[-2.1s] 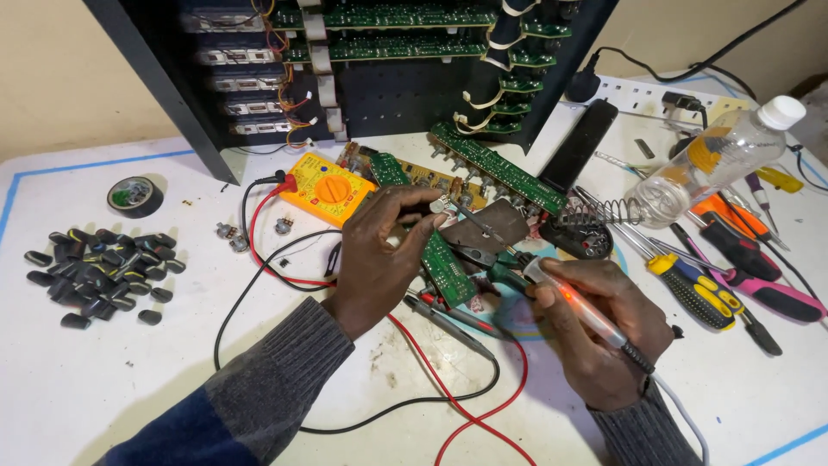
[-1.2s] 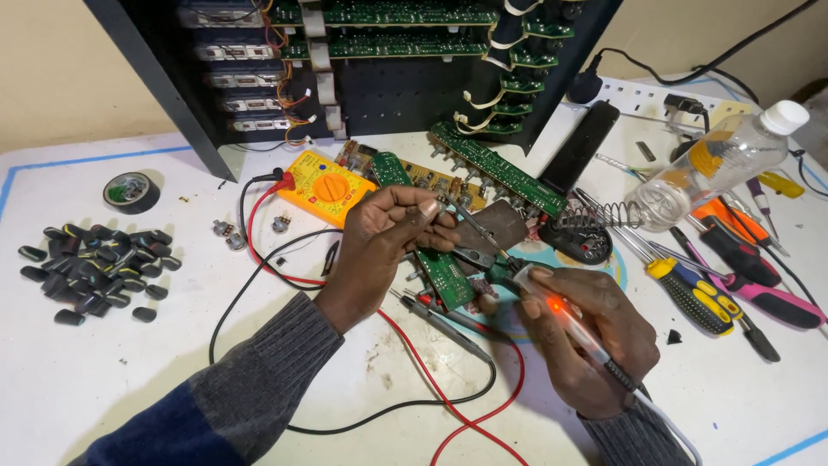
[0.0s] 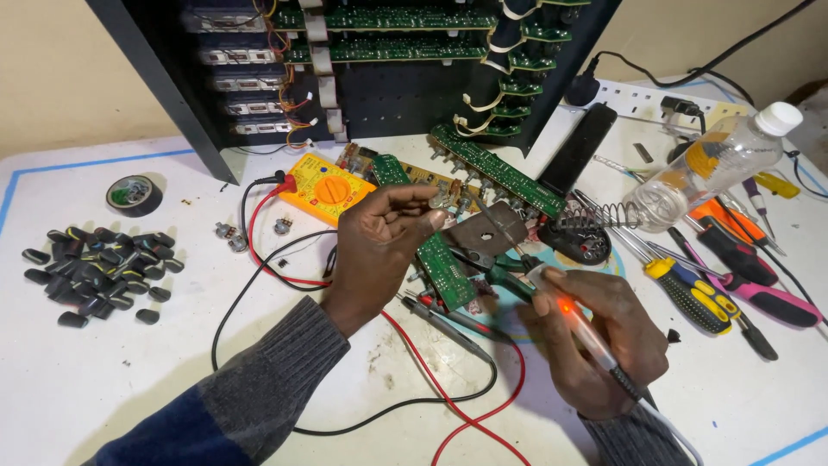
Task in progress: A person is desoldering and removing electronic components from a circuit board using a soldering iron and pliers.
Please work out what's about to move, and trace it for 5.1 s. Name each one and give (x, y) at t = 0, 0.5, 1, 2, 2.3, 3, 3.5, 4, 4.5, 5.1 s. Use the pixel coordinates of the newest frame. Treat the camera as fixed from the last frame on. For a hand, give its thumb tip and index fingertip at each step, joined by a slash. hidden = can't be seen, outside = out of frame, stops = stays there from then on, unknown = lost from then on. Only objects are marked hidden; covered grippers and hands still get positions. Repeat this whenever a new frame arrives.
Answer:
soldering iron with translucent glowing handle: (556, 294) (544, 297) (547, 295) (572, 293) (569, 293) (558, 296) (694, 268) (755, 267) (722, 248) (716, 256)
small metal potentiometer: (441, 203) (443, 209) (445, 210) (443, 209) (448, 213) (443, 215) (438, 212) (441, 222) (422, 198) hidden
left hand: (442, 217)/(436, 192) (446, 224)/(439, 200) (447, 223)/(439, 203) (442, 220)/(442, 195) (446, 224)/(447, 209) (447, 224)/(433, 202) (436, 219)/(440, 197) (441, 229)/(434, 220) (417, 200)/(420, 192) (220, 275)/(224, 269)
right hand: (541, 295)/(556, 281) (529, 301)/(540, 284) (533, 299)/(548, 279) (567, 288)/(573, 274) (564, 289)/(572, 278) (550, 292)/(560, 279) (684, 255)/(717, 266) (785, 246)/(774, 256) (708, 237)/(692, 251) (631, 277)/(634, 285)

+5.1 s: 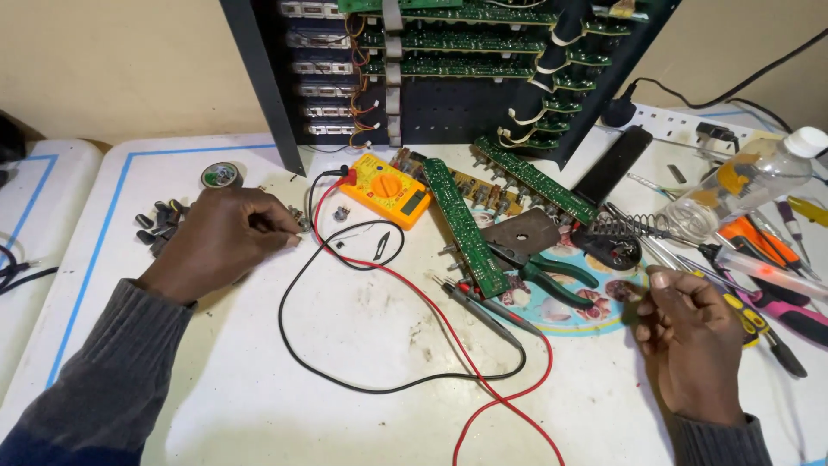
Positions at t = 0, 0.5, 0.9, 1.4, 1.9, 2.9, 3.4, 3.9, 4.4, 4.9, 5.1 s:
tiny black electronic component: (339, 243) hidden hidden hidden (485, 244) (487, 252) (489, 250) (490, 259) (488, 256) stops
left hand: (297, 242)/(301, 238) (345, 245)/(350, 244) (335, 242)/(339, 250) (468, 221)/(468, 215) (483, 248)/(487, 230) (480, 248)/(485, 244) (483, 251)/(488, 244) (486, 253)/(490, 249) (484, 254)/(485, 249) (486, 255)/(485, 243) (486, 255)/(483, 239)
right hand: (658, 276)/(660, 284) (600, 295)/(607, 317) (578, 297)/(592, 322) (515, 236)/(521, 225) (493, 243)/(497, 234) (495, 253)/(496, 248) (492, 255)/(496, 245) (496, 256)/(497, 253) (495, 260)/(497, 252) stops

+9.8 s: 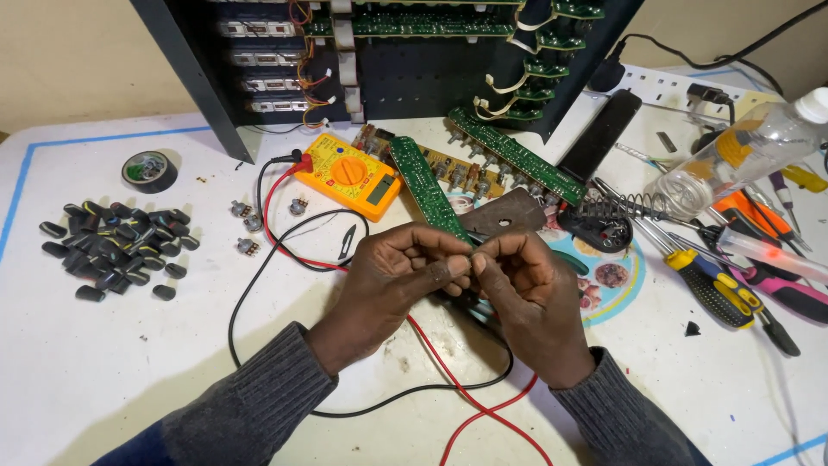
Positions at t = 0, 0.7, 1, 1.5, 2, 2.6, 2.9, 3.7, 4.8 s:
right hand: (482, 260)/(479, 263) (476, 262)/(465, 259) (477, 264)/(473, 268) (484, 267)/(480, 271) (474, 271)/(476, 263) (480, 266)/(480, 264) (474, 271)/(479, 264) (468, 271)/(473, 268) (465, 268)/(475, 250)

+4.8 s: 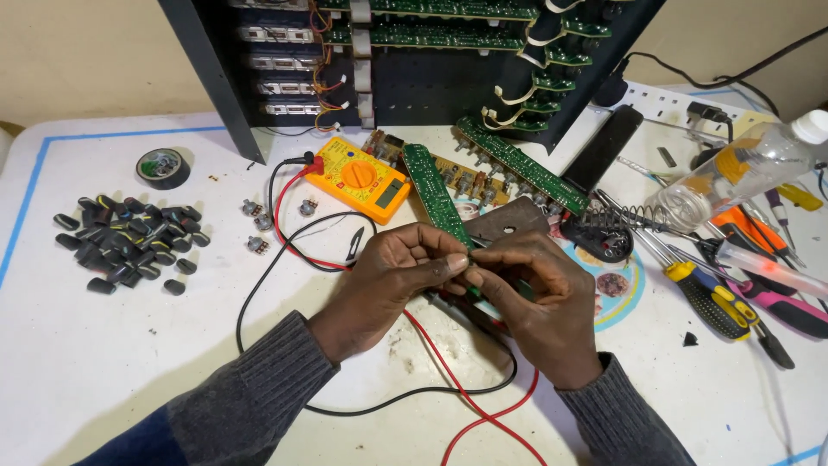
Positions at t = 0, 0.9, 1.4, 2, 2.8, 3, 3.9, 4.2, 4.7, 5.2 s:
soldering iron with translucent glowing handle: (739, 256) (739, 256) (739, 256) (713, 305) (555, 345) (552, 347) (558, 345) (543, 351) stops
tiny black electronic component: (468, 264) (470, 268) (456, 242) (450, 229) (457, 233) (455, 233) (449, 223) stops
left hand: (465, 262)/(465, 252) (465, 266)/(466, 256) (449, 250)/(469, 233) (441, 241)/(450, 212) (451, 242)/(455, 227) (450, 244)/(452, 225) (441, 230)/(447, 224) stops
right hand: (473, 270)/(484, 252) (471, 274)/(479, 256) (768, 279)/(745, 288) (696, 287)/(738, 318) (545, 354)/(576, 346) (545, 356)/(561, 347) (550, 353)/(588, 348) (529, 365)/(564, 349) (528, 367)/(558, 343) (530, 361)/(560, 343)

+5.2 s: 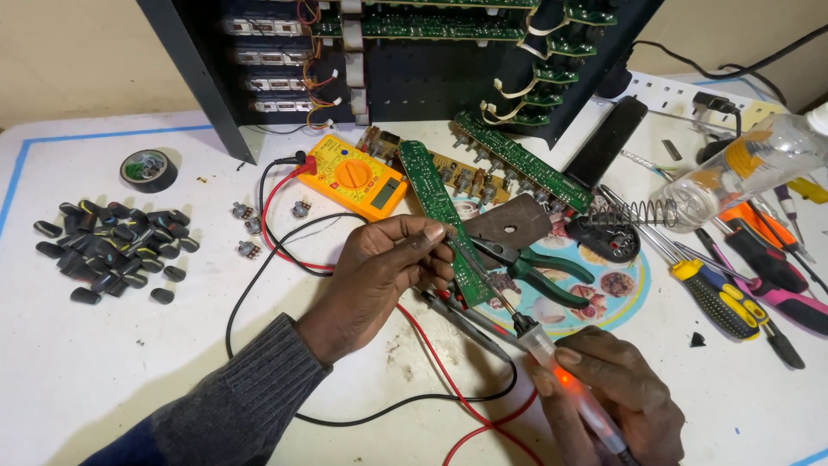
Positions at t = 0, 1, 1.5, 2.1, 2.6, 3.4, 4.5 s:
soldering iron with translucent glowing handle: (547, 357) (555, 355) (586, 336) (566, 349) (561, 350) (573, 349) (569, 348)
left hand: (436, 234)/(450, 234) (446, 246)/(449, 229) (443, 245)/(448, 230) (448, 248)/(449, 229) stops
right hand: (535, 373)/(567, 355) (547, 366)/(580, 353) (584, 346)/(626, 346) (564, 359)/(594, 355) (561, 356)/(591, 352) (571, 350)/(604, 354) (568, 350)/(601, 354)

